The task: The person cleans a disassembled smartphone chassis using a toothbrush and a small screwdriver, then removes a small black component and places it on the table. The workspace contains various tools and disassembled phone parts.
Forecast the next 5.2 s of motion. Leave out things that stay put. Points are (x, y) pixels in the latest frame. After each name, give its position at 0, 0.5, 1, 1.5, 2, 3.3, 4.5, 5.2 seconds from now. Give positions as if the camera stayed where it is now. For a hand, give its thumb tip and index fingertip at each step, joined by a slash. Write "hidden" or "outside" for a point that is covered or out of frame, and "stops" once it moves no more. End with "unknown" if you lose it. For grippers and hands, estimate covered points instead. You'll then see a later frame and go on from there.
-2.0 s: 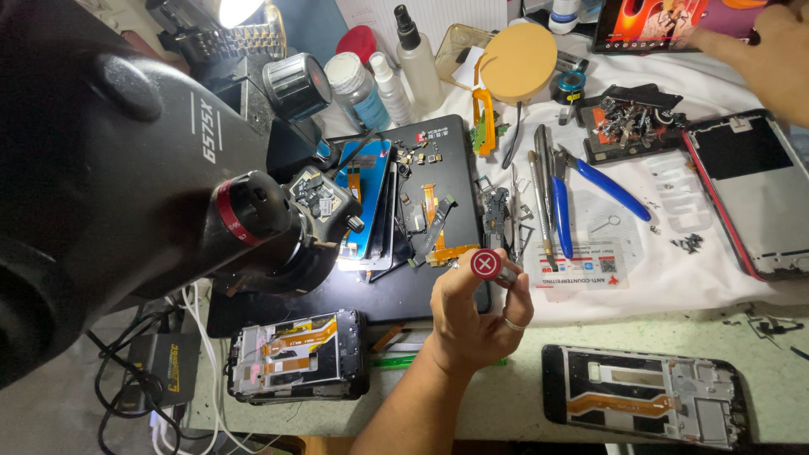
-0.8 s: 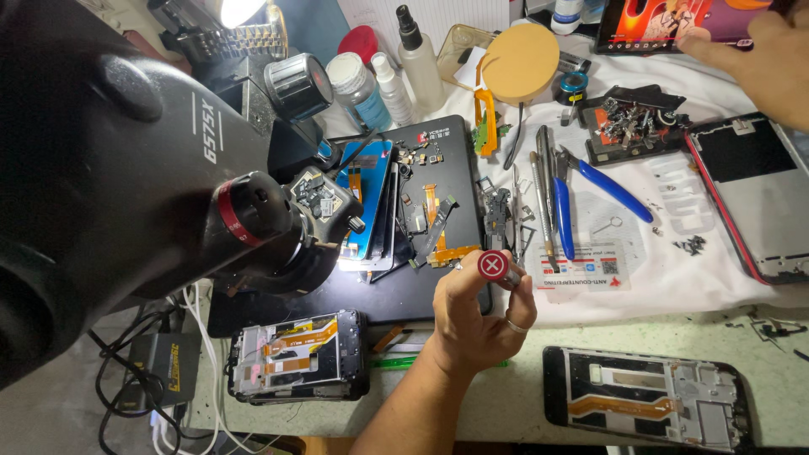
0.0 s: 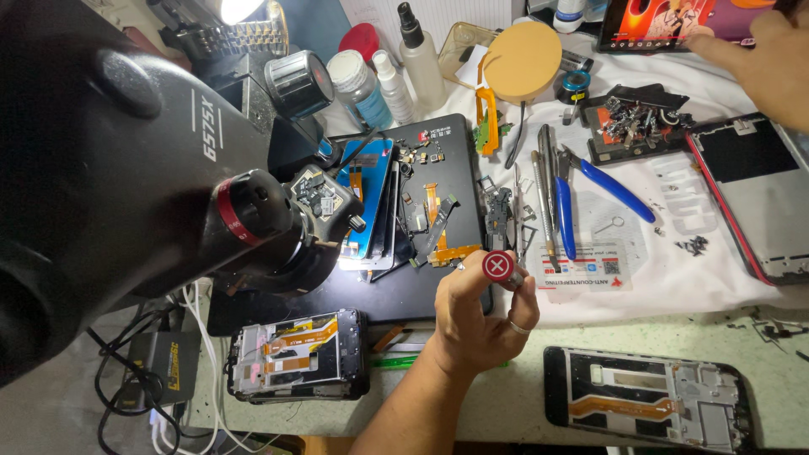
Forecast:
right hand: (739, 60)/(703, 38) (740, 58)/(694, 34) (746, 51)/(709, 32) (736, 54)/(692, 34) (745, 55)/(697, 34) (738, 55)/(698, 33) (739, 55)/(717, 27) (765, 62)/(720, 33)

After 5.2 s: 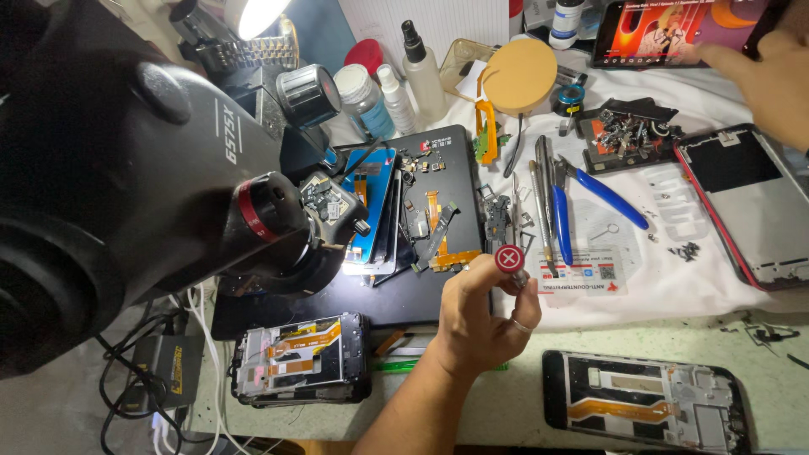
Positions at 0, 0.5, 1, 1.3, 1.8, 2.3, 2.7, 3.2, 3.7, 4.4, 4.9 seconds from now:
small screwdriver with red cap: (513, 268) (518, 271) (522, 270) (522, 269) (524, 267) (511, 270) (499, 264) (537, 292) (524, 277) stops
left hand: (530, 280)/(510, 260) (536, 283)/(515, 261) (536, 282)/(519, 261) (536, 282)/(520, 259) (537, 280)/(520, 258) (532, 282)/(503, 258) (531, 282)/(453, 240) (558, 302)/(508, 262) (545, 286)/(497, 244) stops
right hand: (751, 78)/(709, 50) (752, 75)/(693, 50) (738, 75)/(685, 52) (730, 70)/(685, 51) (730, 65)/(681, 47) (765, 268)/(777, 272) (694, 307)/(715, 297) (764, 96)/(753, 34) (732, 102)/(705, 40) (706, 106)/(699, 32) (722, 103)/(695, 41)

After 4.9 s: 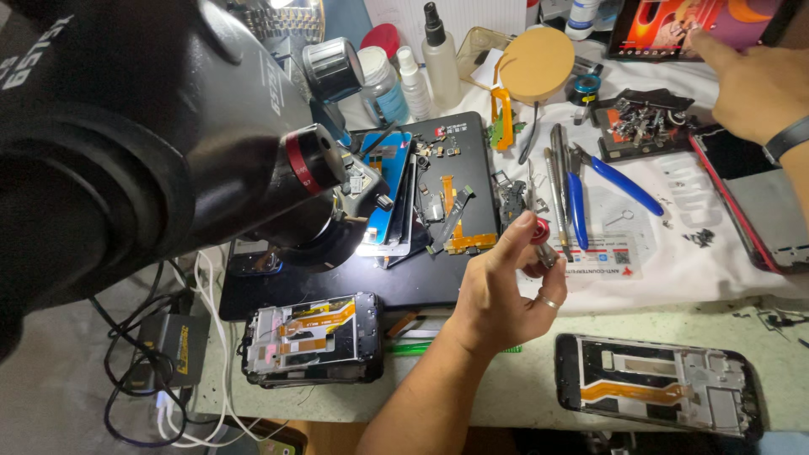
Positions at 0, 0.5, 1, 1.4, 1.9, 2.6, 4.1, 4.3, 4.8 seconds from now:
small screwdriver with red cap: (544, 248) (542, 250) (543, 251) (543, 252) (550, 250) (519, 232) (533, 238) (534, 239) (530, 269)
left hand: (559, 263)/(521, 215) (557, 264)/(521, 220) (557, 264)/(523, 216) (560, 264)/(525, 219) (561, 267)/(531, 217) (538, 246)/(494, 203) (550, 255)/(512, 207) (550, 256)/(512, 208) (561, 282)/(471, 249)
right hand: (727, 98)/(703, 37) (726, 92)/(700, 38) (714, 98)/(701, 35) (700, 110)/(705, 33) (729, 97)/(716, 38) (694, 247)/(686, 239) (644, 256)/(643, 255) (638, 261)/(643, 252) (599, 281)/(588, 283)

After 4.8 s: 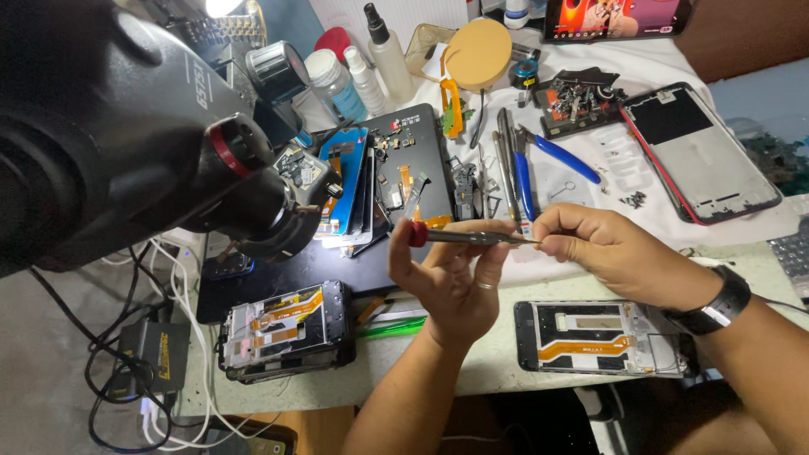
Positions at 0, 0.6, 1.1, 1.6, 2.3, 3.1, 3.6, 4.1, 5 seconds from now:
small screwdriver with red cap: (468, 236) (479, 238) (491, 237) (467, 291) (505, 302) (509, 299) (513, 302) (520, 308) (509, 299)
left hand: (501, 246)/(410, 221) (514, 249)/(431, 223) (522, 254)/(450, 215) (501, 302)/(419, 273) (519, 310)/(485, 289) (521, 307)/(492, 282) (521, 311)/(500, 286) (528, 312)/(511, 294) (523, 306)/(497, 283)
right hand: (545, 247)/(537, 250) (548, 246)/(545, 253) (547, 257)/(541, 266) (529, 302)/(525, 306) (540, 310)/(522, 309) (543, 312)/(524, 308) (540, 325)/(523, 301) stops

